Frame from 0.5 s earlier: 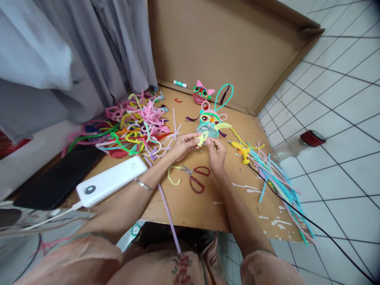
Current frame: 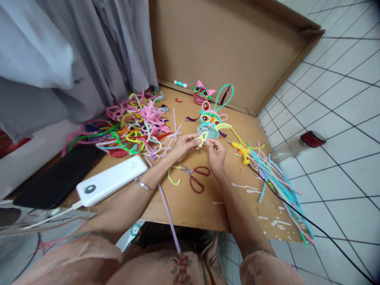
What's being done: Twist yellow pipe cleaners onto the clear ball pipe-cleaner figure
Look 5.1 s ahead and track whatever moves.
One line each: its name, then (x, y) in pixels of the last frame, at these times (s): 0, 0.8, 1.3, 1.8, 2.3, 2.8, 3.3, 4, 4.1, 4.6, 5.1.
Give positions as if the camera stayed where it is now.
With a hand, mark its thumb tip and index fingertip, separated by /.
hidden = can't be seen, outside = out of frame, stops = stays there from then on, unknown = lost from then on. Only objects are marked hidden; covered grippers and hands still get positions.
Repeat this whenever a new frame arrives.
left hand: (203, 142)/(202, 139) (202, 139)/(197, 136) (199, 137)/(195, 134) (203, 150)/(202, 147) (205, 145)/(200, 141) (202, 142)/(202, 137) (205, 143)/(202, 139) (202, 137)/(201, 142) (205, 141)/(202, 143) (207, 141)/(202, 144) (202, 136)/(198, 141)

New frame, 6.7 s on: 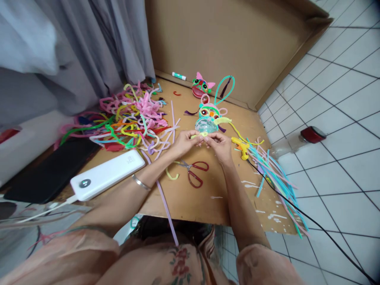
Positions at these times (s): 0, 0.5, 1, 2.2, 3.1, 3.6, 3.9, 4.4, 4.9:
left hand: (206, 138)/(201, 142) (205, 135)/(202, 138) (202, 133)/(199, 139) (205, 135)/(202, 139) (207, 138)/(204, 140) (204, 134)/(200, 134) (201, 134)/(200, 139) (202, 135)/(200, 139) (201, 131)/(197, 135)

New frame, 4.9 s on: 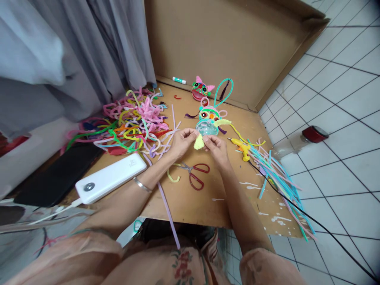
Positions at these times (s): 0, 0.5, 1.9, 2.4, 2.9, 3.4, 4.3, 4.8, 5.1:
small folded yellow pipe cleaner: (199, 142) (198, 136) (200, 134) (200, 134) (200, 132) (201, 134) (199, 134) (204, 133) (204, 133)
left hand: (201, 133)/(197, 138) (194, 127)/(193, 134) (205, 140)/(199, 147) (206, 142)/(199, 148) (206, 139)/(199, 147) (204, 144)/(202, 137) (202, 136)/(198, 137) (203, 137)/(199, 139) (204, 139)/(199, 141)
right hand: (204, 138)/(201, 142) (195, 142)/(201, 135) (201, 140)/(204, 146) (199, 141)/(203, 146) (200, 139)/(203, 146) (209, 134)/(205, 141) (204, 138)/(203, 142) stops

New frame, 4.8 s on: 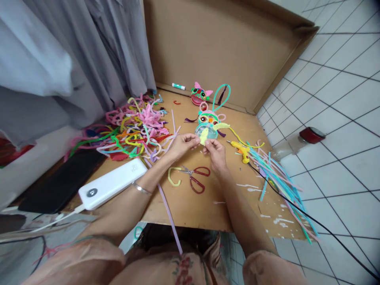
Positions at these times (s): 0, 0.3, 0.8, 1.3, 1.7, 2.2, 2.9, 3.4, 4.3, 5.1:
small folded yellow pipe cleaner: (204, 137) (203, 137) (204, 136) (199, 135) (200, 136) (201, 135) (202, 137) (203, 136) (202, 137) (196, 149)
right hand: (206, 141)/(206, 144) (204, 141)/(204, 143) (206, 142)/(205, 145) (206, 144)/(203, 142) (205, 141)/(205, 144) (203, 143)/(205, 145) (204, 143)/(205, 144) (204, 143)/(202, 145) (209, 138)/(204, 139) (197, 148)/(198, 150)

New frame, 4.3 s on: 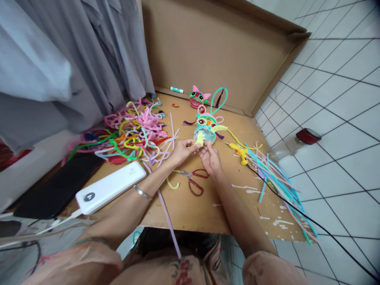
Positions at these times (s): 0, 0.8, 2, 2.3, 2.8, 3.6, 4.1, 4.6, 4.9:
small folded yellow pipe cleaner: (200, 139) (194, 151) (201, 144) (198, 147) (198, 147) (197, 144) (197, 140) stops
left hand: (204, 145)/(199, 149) (199, 143)/(195, 149) (203, 145)/(199, 146) (201, 142)/(197, 146) (200, 140)/(199, 145) (197, 138)/(195, 142) (204, 145)/(198, 150) (204, 147)/(198, 154) (203, 147)/(197, 154)
right hand: (207, 140)/(202, 141) (195, 150)/(196, 153) (204, 146)/(203, 150) (200, 149)/(199, 153) (201, 146)/(201, 151) (201, 141)/(194, 149) (203, 141)/(198, 150) (199, 143)/(198, 150) (198, 143)/(197, 150)

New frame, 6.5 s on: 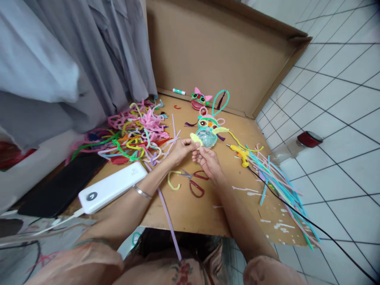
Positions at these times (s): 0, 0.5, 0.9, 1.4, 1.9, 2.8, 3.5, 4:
small folded yellow pipe cleaner: (196, 140) (195, 143) (199, 139) (198, 121) (202, 125) stops
left hand: (202, 145)/(197, 150) (200, 143)/(196, 146) (203, 146)/(200, 145) (200, 124)/(197, 128) (203, 129)/(201, 133) stops
right hand: (200, 147)/(197, 151) (198, 148)/(197, 152) (203, 147)/(199, 150) (208, 143)/(206, 135) (211, 146)/(209, 139) (213, 145)/(210, 139) stops

